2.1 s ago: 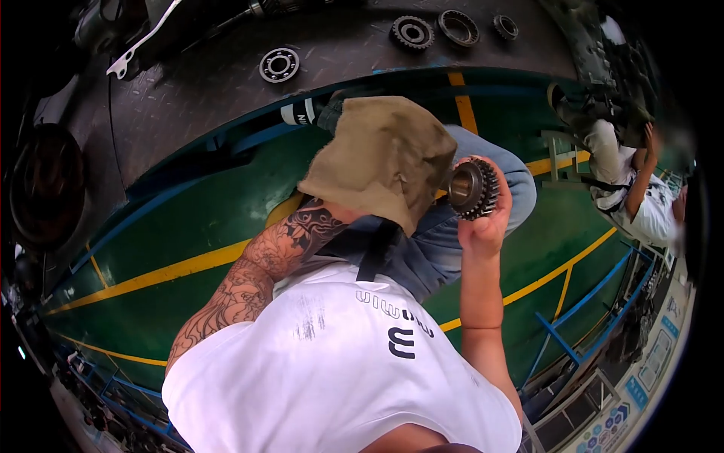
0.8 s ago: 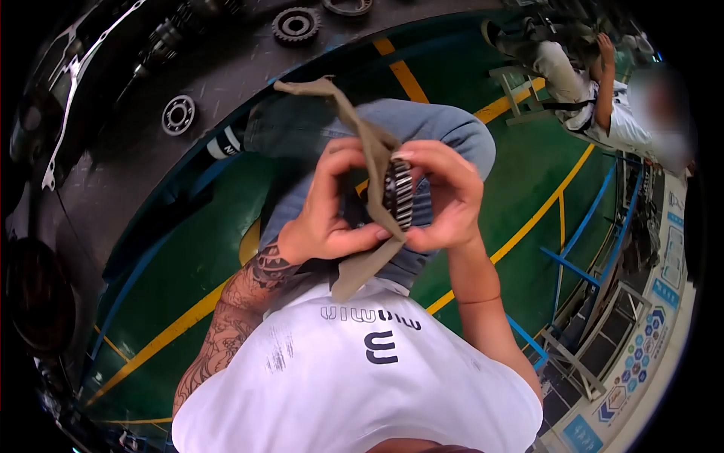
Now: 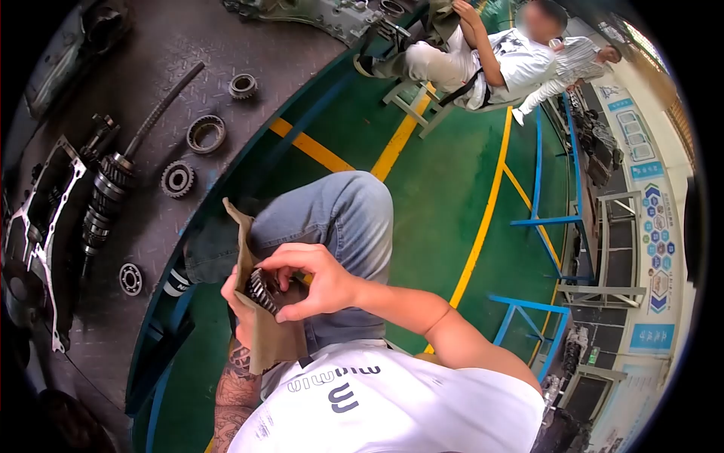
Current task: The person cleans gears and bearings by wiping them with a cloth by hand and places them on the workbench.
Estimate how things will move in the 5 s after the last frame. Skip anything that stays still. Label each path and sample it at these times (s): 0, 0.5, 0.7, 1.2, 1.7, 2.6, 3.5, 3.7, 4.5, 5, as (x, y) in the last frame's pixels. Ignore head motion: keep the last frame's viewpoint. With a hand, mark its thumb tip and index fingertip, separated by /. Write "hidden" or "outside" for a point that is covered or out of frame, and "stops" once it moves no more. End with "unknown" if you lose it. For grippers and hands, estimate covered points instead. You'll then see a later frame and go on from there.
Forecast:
khaki cloth: (262, 315) (243, 311) (243, 313) (266, 301) (267, 302) (249, 342) (286, 390) (303, 406) (304, 408) (316, 333)
large toothed steel gear: (266, 291) (265, 295) (265, 300) (267, 282) (267, 290) (277, 342) (291, 394) (311, 404) (307, 399) hidden
left hand: (283, 283)/(244, 262) (244, 286)/(270, 269) (273, 304)/(275, 273) (283, 284)/(250, 255) (274, 270)/(261, 244) (259, 329)/(246, 303) (289, 370)/(267, 354) (307, 391)/(278, 373) (322, 401)/(292, 390) unknown
right hand: (283, 316)/(263, 268) (279, 319)/(263, 271) (283, 317)/(261, 278) (276, 310)/(262, 261) (279, 304)/(258, 269) (295, 354)/(262, 322) (312, 401)/(276, 384) (325, 410)/(293, 396) (318, 404)/(295, 396) (297, 333)/(277, 327)

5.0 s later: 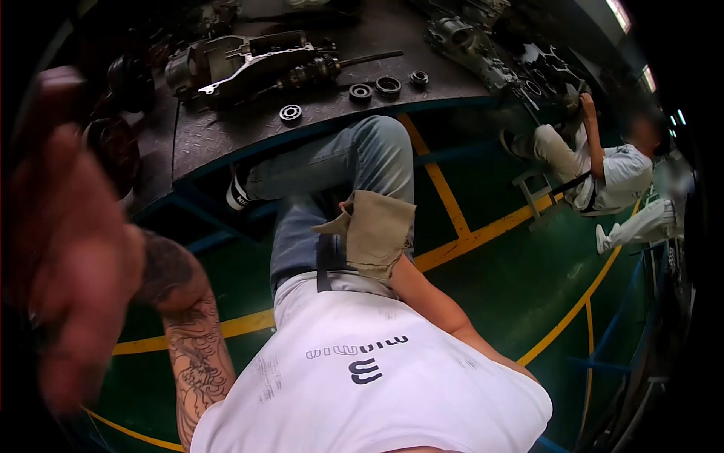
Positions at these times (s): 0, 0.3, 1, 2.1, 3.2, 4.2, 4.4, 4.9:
khaki cloth: (376, 231) (372, 240) (378, 240) (434, 214) (438, 207) (419, 190) (413, 192) (408, 188)
left hand: (168, 247)/(203, 125) (162, 336)/(165, 224) (246, 234)/(253, 197) (407, 174)/(419, 163) (415, 184)/(430, 161) (403, 161)/(408, 146) (398, 161)/(404, 148) (389, 161)/(389, 156)
right hand: (364, 216)/(354, 203) (349, 223)/(340, 212) (345, 219)/(346, 213) (407, 188)/(427, 172) (406, 195)/(423, 175) (389, 183)/(403, 169) (384, 189)/(395, 168) (376, 191)/(383, 172)

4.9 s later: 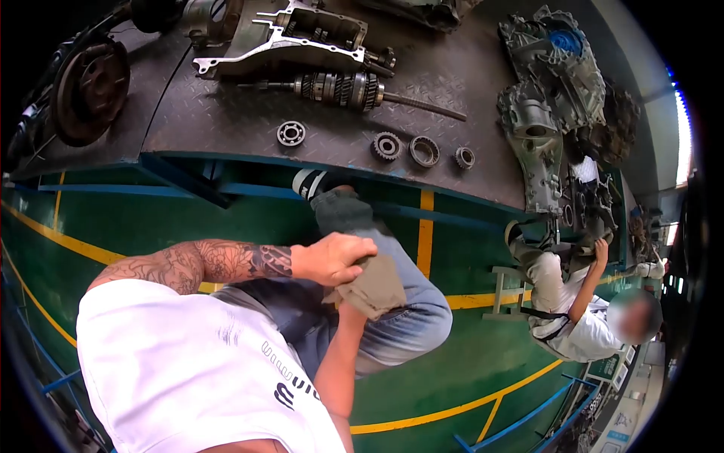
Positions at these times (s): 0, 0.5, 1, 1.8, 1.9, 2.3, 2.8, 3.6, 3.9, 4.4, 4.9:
khaki cloth: (373, 288) (374, 277) (382, 275) (400, 269) (406, 258) (402, 250) (348, 258) (381, 243) (393, 265) stops
left hand: (363, 273)/(371, 254) (358, 261)/(363, 245) (372, 258)/(380, 244) (384, 258)/(394, 244) (392, 250)/(397, 241) (382, 247)/(392, 231) (389, 226)/(397, 224) (375, 234)/(383, 231) (376, 266)/(386, 243) (384, 254)/(391, 242) (378, 272)/(388, 247)
right hand: (340, 272)/(358, 256) (343, 264)/(355, 251) (367, 263)/(375, 253) (371, 256)/(386, 245) (382, 255)/(401, 247) (372, 245)/(394, 233) (370, 242)/(399, 234) (372, 245)/(390, 234) (367, 252)/(380, 241) (377, 258)/(388, 246) (371, 262)/(388, 251)

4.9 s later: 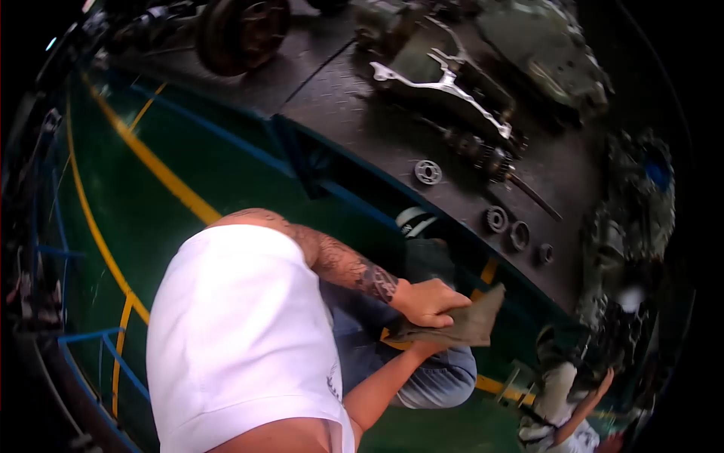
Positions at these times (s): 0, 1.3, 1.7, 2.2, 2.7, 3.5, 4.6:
khaki cloth: (466, 323) (470, 329) (464, 328) (453, 324) (416, 329) (404, 317) (414, 297)
large toothed steel gear: hidden hidden hidden hidden (448, 332) (439, 315) (472, 285)
left hand: (453, 322)/(466, 304) (467, 318)/(477, 305) (458, 322)/(468, 310) (444, 322)/(456, 303) (464, 312)/(457, 335) (454, 296)/(454, 316) (419, 280)/(413, 286)
right hand: (448, 311)/(461, 307) (465, 324)/(478, 312) (452, 318)/(461, 312) (440, 320)/(449, 309) (440, 329)/(467, 324) (435, 313)/(459, 308) (493, 289)/(477, 274)

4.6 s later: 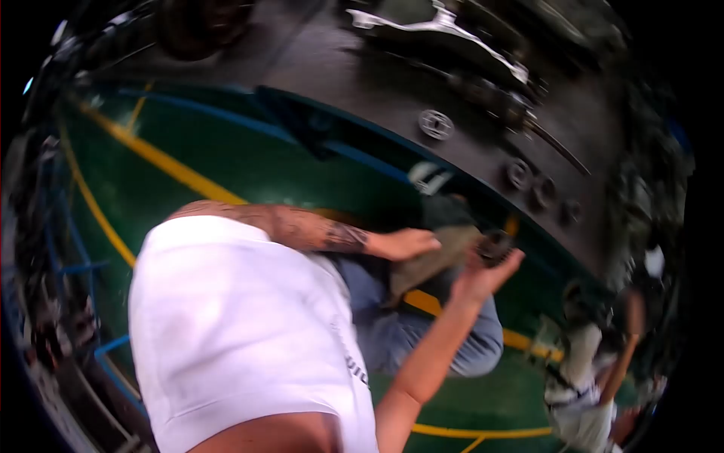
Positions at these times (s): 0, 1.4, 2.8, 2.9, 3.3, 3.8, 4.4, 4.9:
large toothed steel gear: (494, 247) (485, 145) stops
left hand: (437, 243)/(431, 248) (432, 256)/(439, 247) (432, 257)/(439, 248) (428, 259)/(434, 249) (427, 250)/(434, 241) (432, 254)/(440, 247) stops
right hand: (518, 254)/(500, 235) (622, 338)/(640, 315) unknown

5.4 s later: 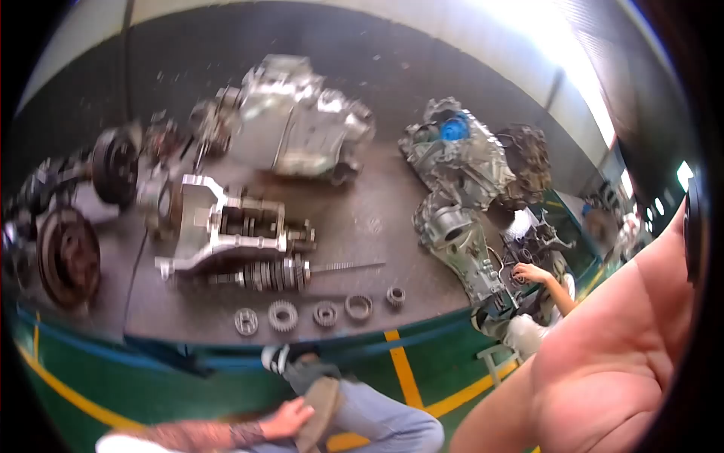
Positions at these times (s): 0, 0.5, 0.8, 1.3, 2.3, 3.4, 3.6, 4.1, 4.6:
left hand: (312, 410)/(312, 403) (314, 412)/(318, 403) (312, 409)/(316, 403) (315, 408)/(318, 400) (314, 409)/(318, 399) (313, 408)/(316, 402) (307, 403)/(316, 394) (319, 407)/(327, 402) (322, 407)/(331, 401)
right hand: outside/(630, 421) (557, 450)/(599, 405) outside/(593, 416) outside/(592, 426) outside/(513, 417) (456, 419)/(494, 352) (391, 356)/(400, 328) (329, 339)/(337, 312) (486, 445)/(510, 348)

